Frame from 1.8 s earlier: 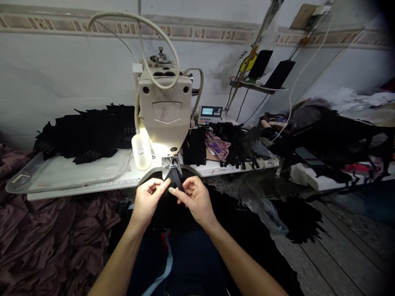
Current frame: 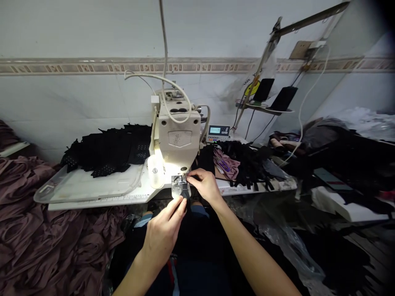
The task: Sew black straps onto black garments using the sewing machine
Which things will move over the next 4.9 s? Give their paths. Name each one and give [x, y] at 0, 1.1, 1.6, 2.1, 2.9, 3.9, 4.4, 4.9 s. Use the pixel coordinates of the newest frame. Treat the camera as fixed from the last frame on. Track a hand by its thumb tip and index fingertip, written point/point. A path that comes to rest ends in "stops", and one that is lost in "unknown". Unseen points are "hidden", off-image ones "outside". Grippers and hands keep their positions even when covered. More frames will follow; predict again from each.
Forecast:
black garment: [187, 230] [177, 225] [186, 226] [181, 246] [193, 243] [189, 229] [195, 224] [180, 220]
black strap: [186, 189] [194, 192] [201, 202] hidden hidden hidden hidden hidden
left hand: [180, 212]/[189, 199] [148, 216]/[148, 215] [166, 216]/[167, 209] [168, 213]/[169, 209] [182, 223]/[188, 216] [189, 211]/[191, 198] [194, 204]/[192, 189] [170, 210]/[176, 198]
right hand: [187, 177]/[186, 177] [197, 201]/[195, 205] [202, 225]/[216, 232] outside/[196, 278] [185, 200]/[186, 206] [193, 199]/[188, 195] [194, 184]/[192, 187] [178, 229]/[169, 218]

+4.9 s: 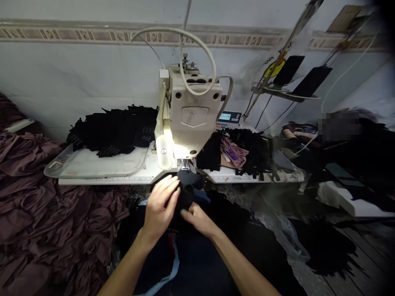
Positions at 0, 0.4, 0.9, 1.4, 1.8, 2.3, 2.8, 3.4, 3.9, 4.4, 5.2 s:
black garment: [185, 201] [199, 205] [256, 243] hidden hidden hidden hidden hidden hidden hidden hidden
black garment: hidden [156, 218] [156, 218] [181, 218] [183, 223] [203, 222] [188, 224] [192, 229] [189, 225] [194, 207] [198, 209]
left hand: [176, 191]/[182, 181] [172, 225]/[176, 226] [195, 236]/[198, 237] [193, 236]/[193, 241] [191, 255]/[193, 259] [190, 235]/[193, 238] [186, 227]/[183, 221] [196, 223]/[182, 233] [189, 208]/[189, 210] [187, 193]/[197, 180] [194, 192]/[198, 177]
right hand: [183, 209]/[173, 199] [202, 215]/[199, 215] [253, 218]/[252, 216] [220, 229]/[218, 227] [213, 226]/[210, 224] [229, 210]/[232, 214] [186, 207]/[182, 207] [191, 222]/[190, 218] [186, 200]/[188, 204] [190, 173]/[185, 174] [199, 191]/[195, 202]

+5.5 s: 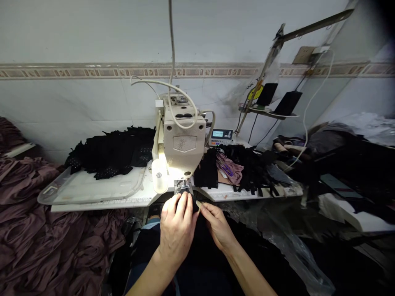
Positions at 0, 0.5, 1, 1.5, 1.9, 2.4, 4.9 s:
black garment: [199, 230] [182, 222] [187, 227] [199, 247] [201, 253] [196, 237] [186, 222]
left hand: [193, 208]/[192, 194] [172, 203]/[169, 192] [179, 216]/[179, 218] [209, 257]/[206, 253] [197, 241]/[197, 246] [188, 216]/[195, 201] [210, 246]/[215, 234]
right hand: [198, 204]/[198, 215] [196, 234]/[201, 232] [198, 201]/[197, 202] [196, 228]/[197, 209] [199, 227]/[199, 232] [189, 191]/[191, 189] [241, 173]/[236, 179]

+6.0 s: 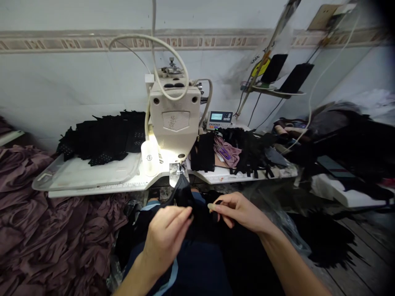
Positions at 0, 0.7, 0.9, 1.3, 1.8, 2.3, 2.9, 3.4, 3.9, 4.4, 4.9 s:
black garment: [188, 215] [186, 221] [187, 218] [188, 214] [186, 214] [185, 207] [179, 212] [186, 225] [189, 222] [193, 232] [185, 221]
black strap: [207, 213] [189, 204] [185, 194] [185, 184] [185, 183] [191, 188] [185, 187] [185, 191] [184, 178] [190, 201] [183, 182]
left hand: [187, 222]/[194, 210] [184, 197]/[188, 185] [186, 198]/[184, 184] [181, 195]/[187, 185] [177, 191]/[185, 179] [170, 197]/[174, 182] [175, 189]/[175, 196] [183, 200]/[187, 196] [188, 200]/[187, 187] [191, 211]/[193, 205] [178, 193]/[181, 194]
right hand: [209, 208]/[214, 218] [187, 212]/[192, 217] [183, 184]/[186, 190] [184, 176]/[188, 180] [189, 189]/[184, 196] [194, 191]/[191, 191] [180, 195]/[189, 193] [188, 182]/[190, 182] [184, 166]/[185, 166] [193, 190]/[195, 191] [186, 170]/[186, 171]

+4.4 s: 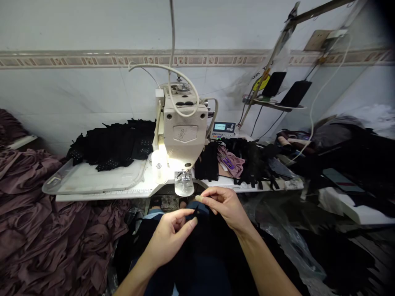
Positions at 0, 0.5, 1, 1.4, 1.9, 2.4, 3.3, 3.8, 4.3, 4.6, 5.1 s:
black garment: [197, 243] [190, 230] [193, 228] [196, 231] [191, 222] [188, 243] [193, 222] [192, 214] [189, 218] stops
black strap: [196, 210] [188, 190] [189, 182] [190, 182] [205, 190] hidden hidden hidden hidden hidden hidden
black strap: hidden hidden hidden hidden hidden hidden hidden hidden hidden [215, 166] [221, 245]
left hand: [197, 220]/[198, 213] [184, 200]/[187, 202] [190, 203]/[192, 188] [189, 201]/[190, 187] [159, 239]/[155, 244] [157, 220]/[156, 228] [185, 205]/[191, 188] [177, 221]/[186, 208] unknown
right hand: [199, 198]/[201, 199] [192, 178]/[192, 179] [188, 170]/[186, 169] [190, 168]/[190, 169] [206, 204]/[211, 207] [216, 214]/[219, 214] [194, 181]/[193, 185] [199, 174]/[198, 174] [197, 162]/[201, 166] [211, 154]/[215, 160] [217, 242]/[216, 244]

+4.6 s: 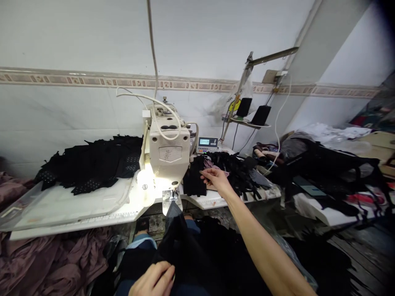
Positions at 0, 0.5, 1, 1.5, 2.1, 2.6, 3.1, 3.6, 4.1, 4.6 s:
black garment: [180, 243] [180, 243] [180, 242] [183, 255] [184, 249] [182, 252] [183, 254] [187, 250] [182, 244] [173, 250]
black strap: [202, 181] [212, 270] [189, 243] [181, 227] [180, 209] [181, 213] [180, 215] [181, 219] [186, 218] [178, 215]
right hand: [198, 170]/[202, 175] [208, 267]/[207, 270] [191, 236]/[191, 240] [180, 235]/[183, 237] [184, 204]/[182, 211] [182, 217]/[178, 222] [183, 219]/[181, 219] [184, 215]/[186, 212] [192, 215]/[190, 219] [172, 228]/[184, 224]

